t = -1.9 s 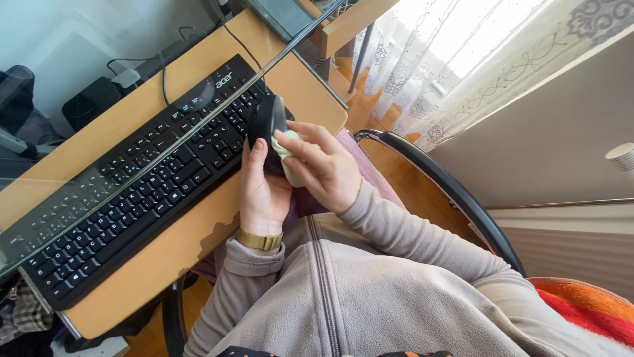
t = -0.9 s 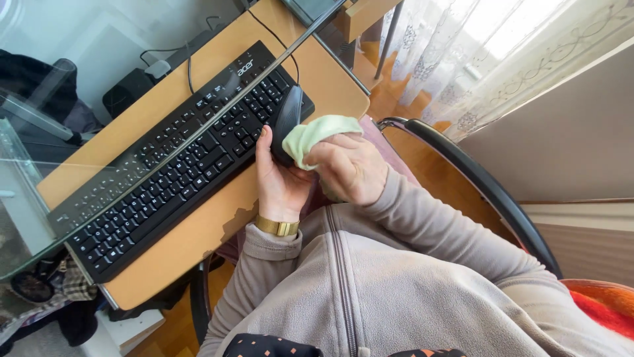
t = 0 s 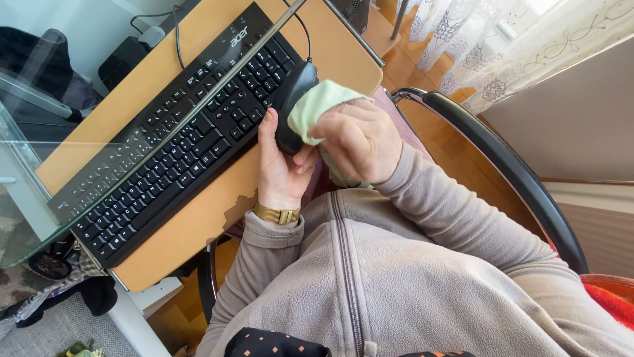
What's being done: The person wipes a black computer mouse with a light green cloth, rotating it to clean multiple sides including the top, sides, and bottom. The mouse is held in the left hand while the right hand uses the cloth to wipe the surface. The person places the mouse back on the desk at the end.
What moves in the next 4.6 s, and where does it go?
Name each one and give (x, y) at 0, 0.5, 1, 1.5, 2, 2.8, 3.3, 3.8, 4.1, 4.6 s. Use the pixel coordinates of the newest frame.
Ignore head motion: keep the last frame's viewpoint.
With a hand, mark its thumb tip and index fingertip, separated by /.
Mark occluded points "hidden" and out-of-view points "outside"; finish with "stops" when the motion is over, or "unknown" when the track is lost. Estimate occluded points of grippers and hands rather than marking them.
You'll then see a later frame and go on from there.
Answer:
light green cloth: (320, 109) (333, 91) (323, 99) (335, 89) (324, 99) (323, 94) (325, 91) (322, 97) (317, 110) (337, 95)
left hand: (262, 107)/(302, 129) (261, 104)/(300, 125) (261, 105)/(301, 132) (266, 107)/(301, 125) (265, 108)/(303, 128) (265, 102)/(303, 130) (264, 105)/(299, 126) (267, 100)/(304, 129) (273, 108)/(299, 121) (274, 106)/(299, 113)
right hand: (330, 132)/(311, 129) (337, 104)/(324, 91) (331, 120)/(314, 113) (340, 101)/(325, 86) (327, 121)/(311, 111) (332, 122)/(314, 110) (334, 115)/(319, 107) (333, 122)/(317, 119) (325, 137)/(308, 136) (345, 98)/(332, 92)

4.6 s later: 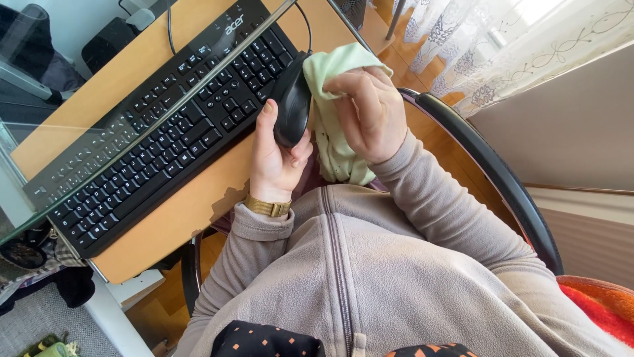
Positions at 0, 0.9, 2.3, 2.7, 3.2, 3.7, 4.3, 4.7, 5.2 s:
black wired computer mouse: (291, 102) (290, 97) (297, 102) (303, 86) (298, 103) (301, 89) (295, 106) (298, 92) (298, 107)
light green cloth: (333, 89) (322, 95) (348, 79) (330, 102) (345, 81) (331, 104) (338, 82) (326, 104) (340, 82)
left hand: (268, 98)/(294, 106) (269, 98)/(291, 114) (270, 101)/(309, 115) (281, 91)/(319, 111) (272, 100)/(307, 118) (282, 98)/(303, 114) (273, 102)/(304, 116) stops
right hand: (340, 94)/(328, 86) (326, 121)/(314, 116) (329, 131)/(335, 84) (318, 175)/(312, 135) (327, 132)/(334, 89) (315, 162)/(315, 132) (322, 134)/(327, 92) (315, 170)/(311, 130) (328, 130)/(331, 89)

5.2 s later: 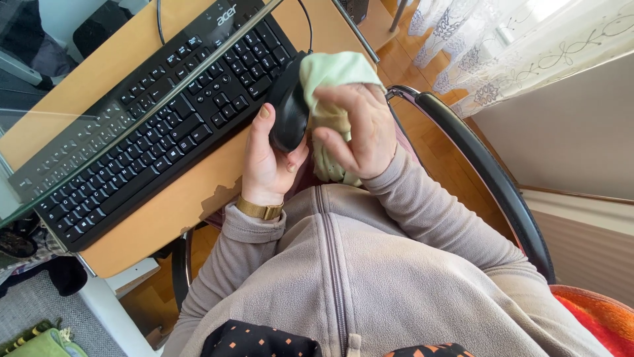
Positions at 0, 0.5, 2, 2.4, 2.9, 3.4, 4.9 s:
black wired computer mouse: (288, 106) (295, 93) (303, 91) (307, 95) (309, 90) (300, 113) (301, 111)
light green cloth: (332, 83) (312, 120) (315, 117) (314, 126) (314, 118) (311, 106) (310, 97)
left hand: (265, 103)/(294, 115) (273, 102)/(285, 95) (307, 129)/(290, 86) (311, 131)/(292, 91) (316, 133)/(294, 95) stops
right hand: (318, 133)/(323, 90) (306, 189)/(298, 156) (308, 174)/(310, 130) (308, 186)/(307, 138) (308, 176)/(302, 134) (305, 158)/(304, 108) (297, 131)/(298, 75)

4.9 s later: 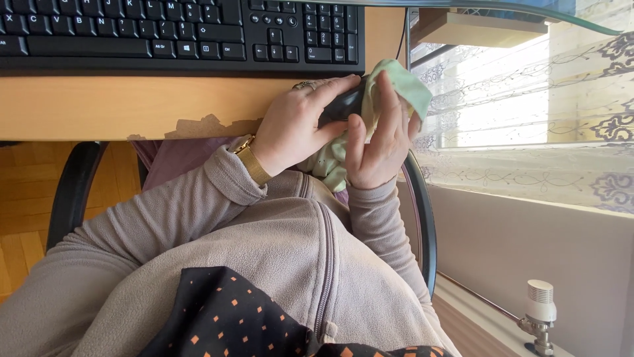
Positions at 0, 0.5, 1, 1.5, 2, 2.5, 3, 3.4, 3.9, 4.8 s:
black wired computer mouse: (347, 101) (361, 92) (347, 102) (363, 93) (348, 103) (364, 91) (349, 105) (366, 92) (346, 105) (361, 97)
light green cloth: (384, 99) (354, 120) (384, 97) (354, 122) (388, 97) (356, 120) (388, 98) (364, 118) (384, 100) (366, 112)
right hand: (352, 119)/(387, 75) (316, 163)/(332, 117) (357, 116)/(387, 70) (311, 170)/(333, 119) (366, 118)/(386, 77) (320, 168)/(336, 121) (367, 118)/(388, 78) (330, 162)/(347, 117) (359, 126)/(379, 83) (330, 152)/(353, 108)

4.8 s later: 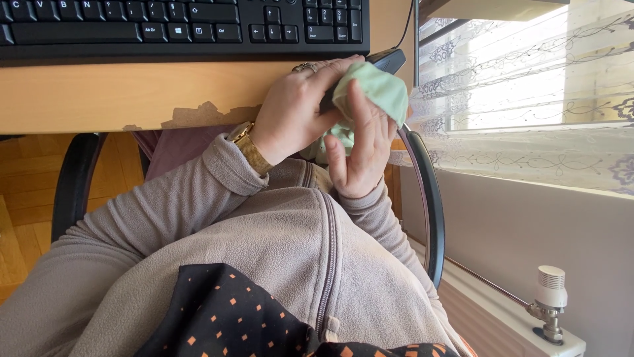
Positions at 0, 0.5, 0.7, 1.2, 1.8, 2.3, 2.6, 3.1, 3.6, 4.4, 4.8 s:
black wired computer mouse: (365, 78) (353, 86) (348, 88) (353, 83) (347, 88) (361, 79) (352, 83) (365, 79) (359, 91) (358, 83) (354, 64)
light green cloth: (369, 94) (402, 75) (385, 87) (376, 88) (388, 81) (372, 90) (401, 70) (376, 88) (413, 78) (438, 106) (405, 117)
left hand: (348, 105)/(360, 62) (355, 110)/(360, 61) (347, 108)/(361, 59) (352, 109)/(362, 58) (353, 108)/(360, 59) (344, 106)/(355, 64) (356, 108)/(360, 59) (349, 105)/(360, 60) (359, 109)/(366, 67) (343, 65)/(357, 59) (344, 56)/(363, 63)
right hand: (331, 139)/(356, 90) (368, 97)/(398, 49) (352, 124)/(377, 72) (337, 134)/(364, 79) (354, 115)/(379, 63) (334, 137)/(352, 83) (371, 93)/(392, 44) (338, 140)/(358, 81) (373, 108)/(389, 57) (413, 130)/(452, 81) (331, 155)/(372, 86)

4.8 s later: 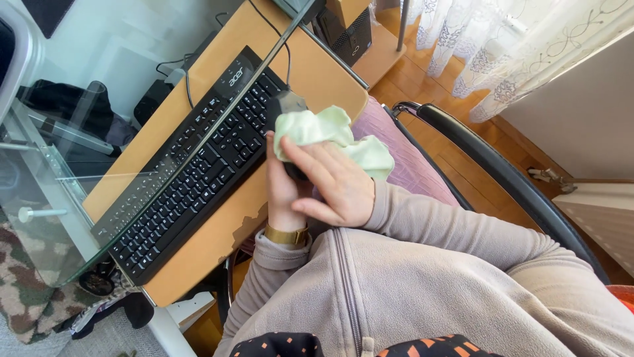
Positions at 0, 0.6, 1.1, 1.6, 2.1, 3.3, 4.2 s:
black wired computer mouse: (289, 127) (287, 122) (286, 132) (281, 125) (281, 132) (282, 129) (275, 133)
light green cloth: (329, 137) (319, 141) (317, 118) (308, 141) (309, 126) (309, 146) (299, 142)
left hand: (272, 134)/(301, 116) (261, 119)/(301, 103) (256, 128)/(292, 108) (258, 126)/(300, 110) (255, 128)/(295, 109) (255, 129)/(296, 111) (251, 131)/(280, 114)
right hand: (292, 208)/(284, 143) (295, 218)/(278, 175) (296, 186)/(296, 121) (293, 219)/(274, 169) (300, 196)/(290, 139) (304, 222)/(291, 164) (299, 205)/(288, 144)

